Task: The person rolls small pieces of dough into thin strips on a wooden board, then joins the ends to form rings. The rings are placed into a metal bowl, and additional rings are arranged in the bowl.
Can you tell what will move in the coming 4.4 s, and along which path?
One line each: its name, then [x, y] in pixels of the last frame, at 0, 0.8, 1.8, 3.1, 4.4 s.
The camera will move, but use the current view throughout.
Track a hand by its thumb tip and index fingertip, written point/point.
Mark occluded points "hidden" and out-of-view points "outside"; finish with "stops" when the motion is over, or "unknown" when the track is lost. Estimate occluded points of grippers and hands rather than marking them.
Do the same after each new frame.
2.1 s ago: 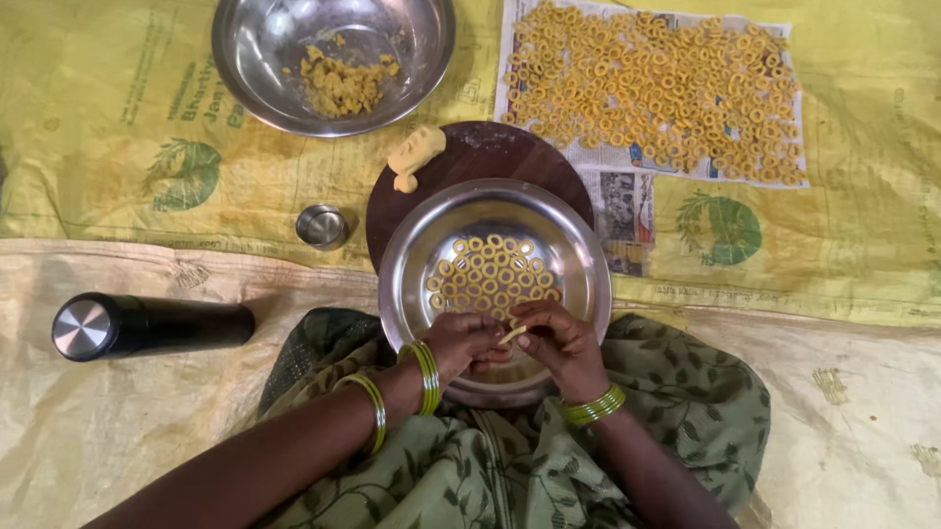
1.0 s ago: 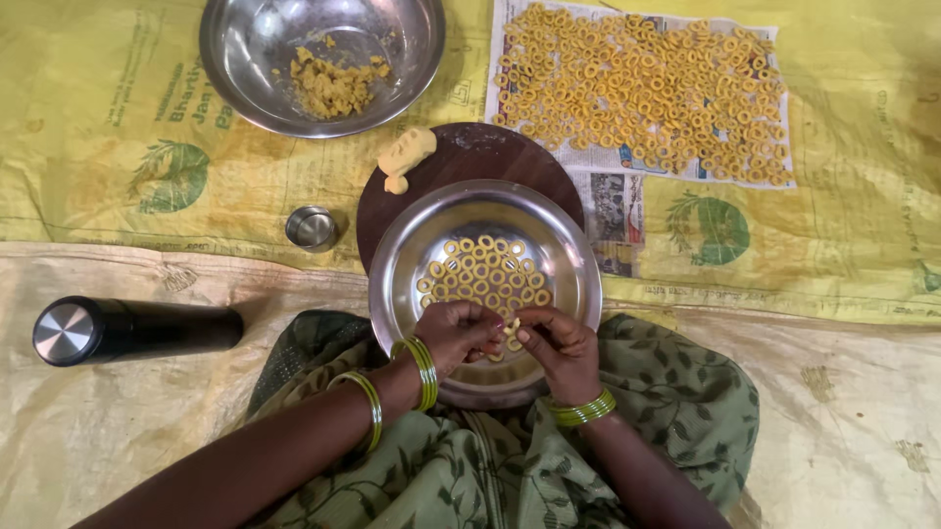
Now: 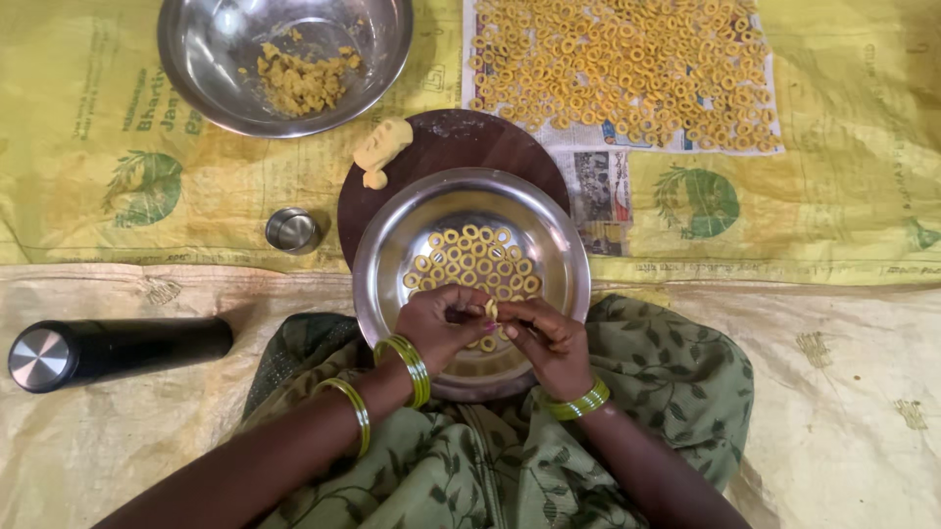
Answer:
steel bowl of dough rings: [472, 282] [472, 282] [472, 282] [482, 258] [645, 187]
left hand: [491, 325]/[488, 304] [480, 309]/[483, 295] [479, 302]/[480, 280] [443, 280]/[449, 267] [461, 307]/[465, 290]
right hand: [506, 328]/[500, 309] [494, 341]/[492, 294] [475, 359]/[479, 298] [563, 280]/[572, 284] [502, 295]/[495, 284]

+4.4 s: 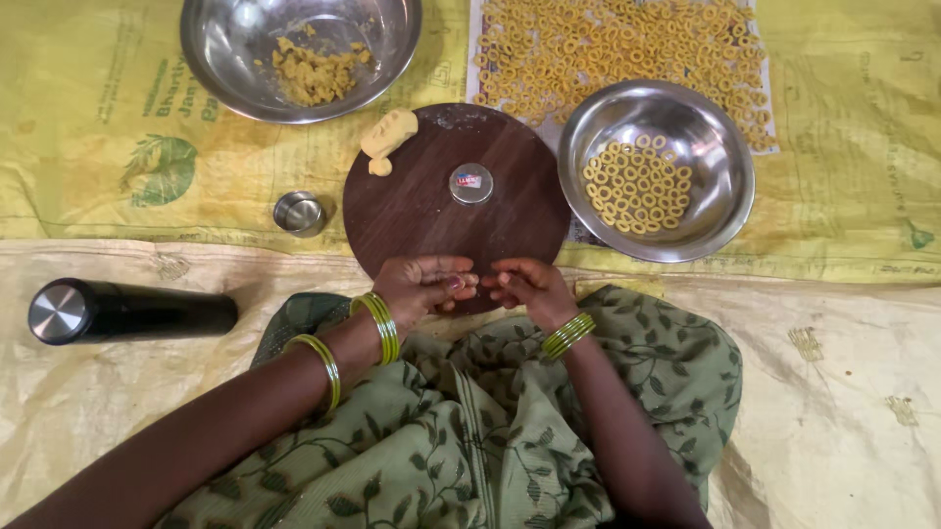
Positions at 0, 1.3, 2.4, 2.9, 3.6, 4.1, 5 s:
small round steel tin with sticker: [470, 184] [451, 176] [493, 162] stops
small piece of yellow dough: [379, 166] [379, 166] [379, 166] [372, 167] [378, 178] [487, 216] hidden
left hand: [462, 281]/[466, 266] [463, 317]/[471, 335] [467, 244]/[458, 219] [394, 180]/[354, 166] [396, 183]/[367, 173] [486, 231]/[484, 214] [457, 199]/[440, 179]
right hand: [503, 276]/[496, 266] [457, 209]/[444, 171] [501, 237]/[501, 220] [493, 225]/[489, 213] [502, 230]/[501, 219] [506, 227]/[505, 217] [514, 224]/[511, 216]

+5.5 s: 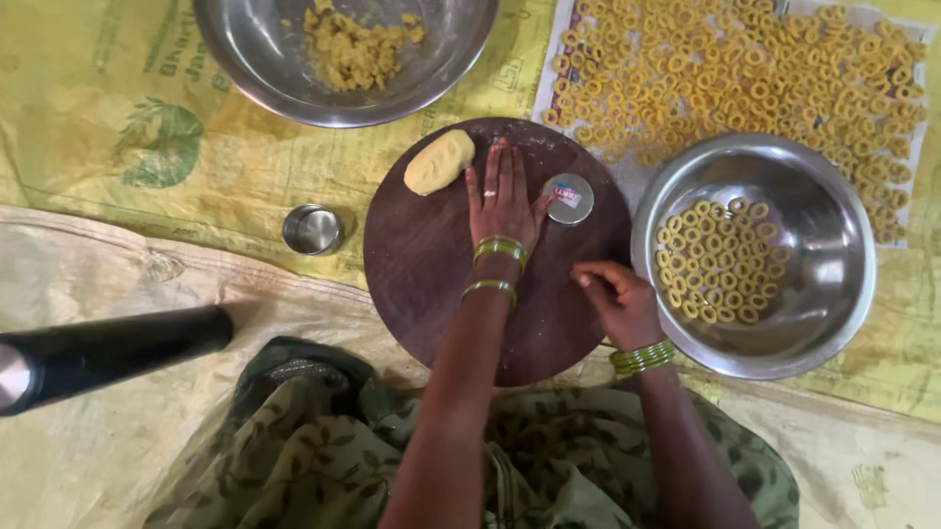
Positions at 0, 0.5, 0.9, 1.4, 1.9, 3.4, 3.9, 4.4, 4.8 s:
left hand: [548, 199]/[514, 148] [573, 327]/[560, 271] [551, 227]/[531, 175] [559, 345]/[551, 287] [519, 205]/[484, 155] [528, 323]/[510, 269] [549, 217]/[519, 164] [531, 256]/[497, 205] [551, 328]/[526, 270]
right hand: [582, 279]/[578, 269] [592, 279]/[588, 268] [618, 273]/[613, 263] [596, 266]/[591, 258] [602, 267]/[594, 260] [603, 263]/[597, 256] [605, 260]/[598, 253] [595, 258]/[589, 251] [601, 260]/[597, 252]

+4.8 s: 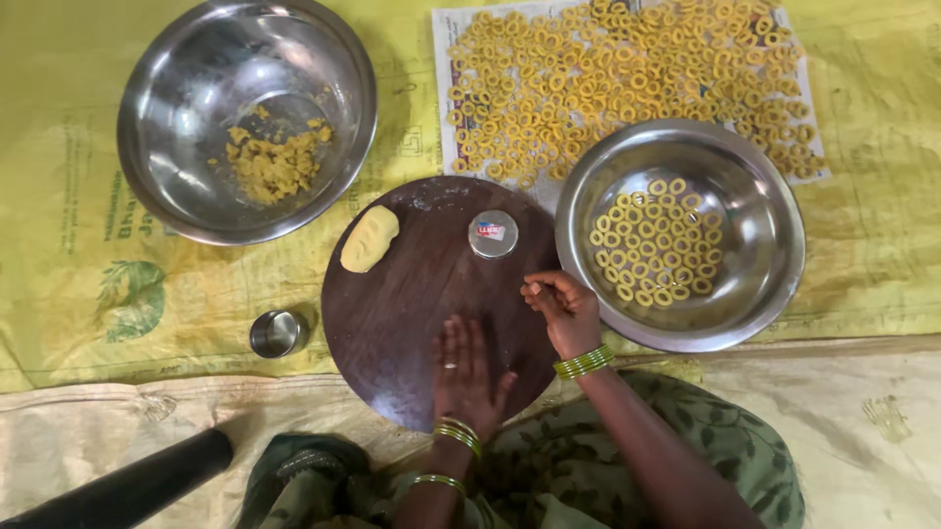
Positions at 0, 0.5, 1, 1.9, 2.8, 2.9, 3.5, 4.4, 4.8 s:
small piece of yellow dough: hidden hidden hidden [458, 390] [438, 271] [441, 273] [433, 327] [443, 336] [438, 309]
left hand: [510, 365]/[468, 318] [483, 240]/[443, 199] [473, 256]/[423, 220] [523, 432]/[473, 379] [461, 206]/[422, 160] [461, 208]/[422, 164] [483, 284]/[433, 248] [495, 314]/[463, 272] [491, 275]/[450, 233]
right hand: [535, 286]/[530, 279] [529, 289]/[523, 284] [527, 286]/[522, 281] [528, 290]/[523, 285] [515, 295]/[509, 292] [515, 297]/[509, 294] [518, 292]/[512, 288] stops

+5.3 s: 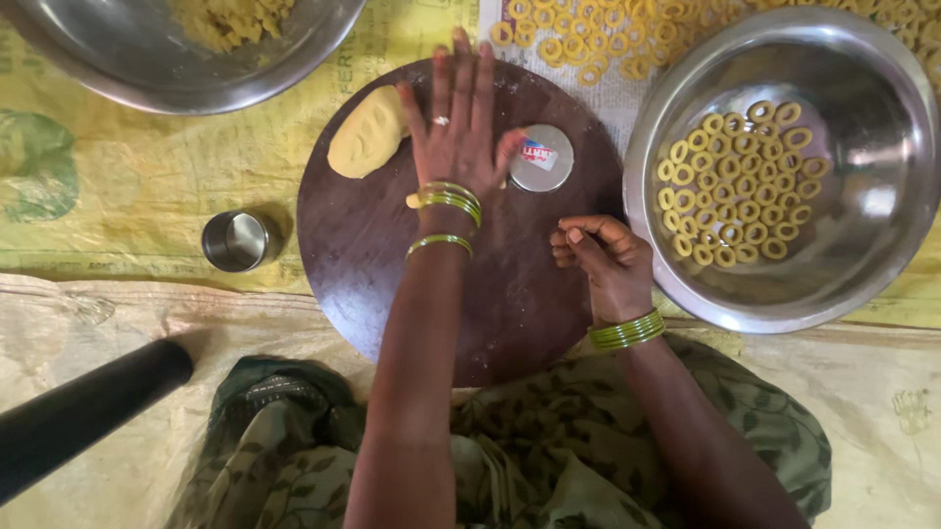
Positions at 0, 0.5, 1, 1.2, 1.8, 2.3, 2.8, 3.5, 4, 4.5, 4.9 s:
small piece of yellow dough: [456, 193] [452, 181] [466, 239] [476, 259] [492, 311] [503, 311] [502, 315] [530, 288] [525, 273] [512, 281] [505, 286]
tapered strip of yellow dough: hidden hidden hidden hidden hidden hidden hidden [381, 244] [357, 236] stops
left hand: [527, 126]/[478, 50] [514, 93]/[465, 22] [526, 197]/[499, 142] [539, 249]/[515, 190] [537, 353]/[519, 301] [501, 330]/[487, 302] [497, 322]/[483, 309] [375, 267]/[366, 234] [527, 309]/[518, 268] [500, 297]/[502, 278] [496, 295]/[491, 279]
right hand: [574, 230]/[565, 224] [572, 229]/[564, 223] [576, 231]/[568, 226] [579, 228]/[572, 221] [589, 226]/[580, 221] [517, 318]/[507, 299] [527, 321]/[525, 312] [529, 287]/[533, 261] [535, 262]/[529, 244] [524, 284]/[514, 261] [516, 292]/[512, 268]

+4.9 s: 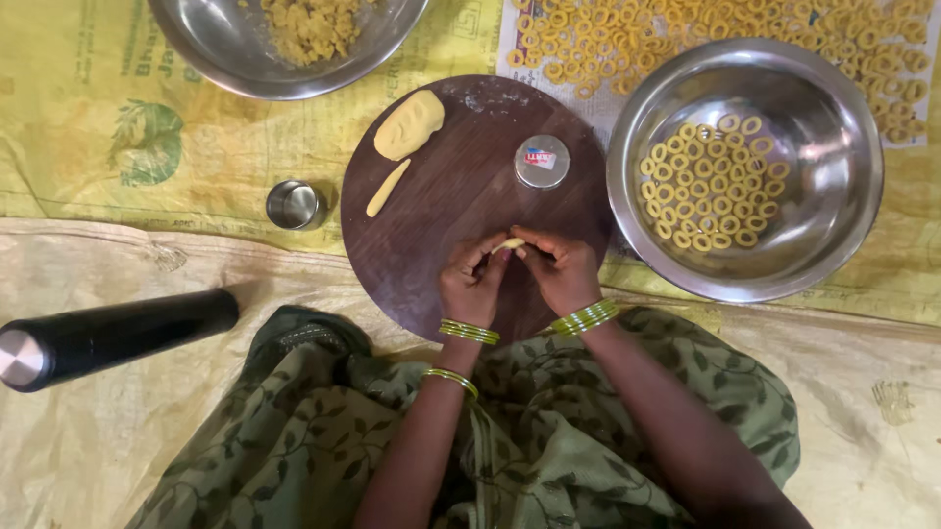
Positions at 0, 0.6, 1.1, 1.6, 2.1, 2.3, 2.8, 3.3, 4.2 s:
small piece of yellow dough: [510, 244] [475, 235] [483, 253] [491, 273] [498, 292] hidden hidden hidden hidden
left hand: [501, 252]/[498, 236] [455, 250]/[469, 223] [485, 165]/[457, 122] [557, 337]/[519, 280] [510, 249]/[456, 209] [537, 276]/[482, 239] [504, 183]/[458, 135] [532, 243]/[488, 196] [561, 285]/[522, 223]
right hand: [520, 251]/[517, 229] [577, 212]/[583, 184] [573, 212]/[576, 188] [575, 210]/[578, 187] [575, 209]/[578, 186] [575, 209]/[577, 187] [572, 211]/[574, 190] [567, 215]/[567, 194] [566, 212]/[566, 192]

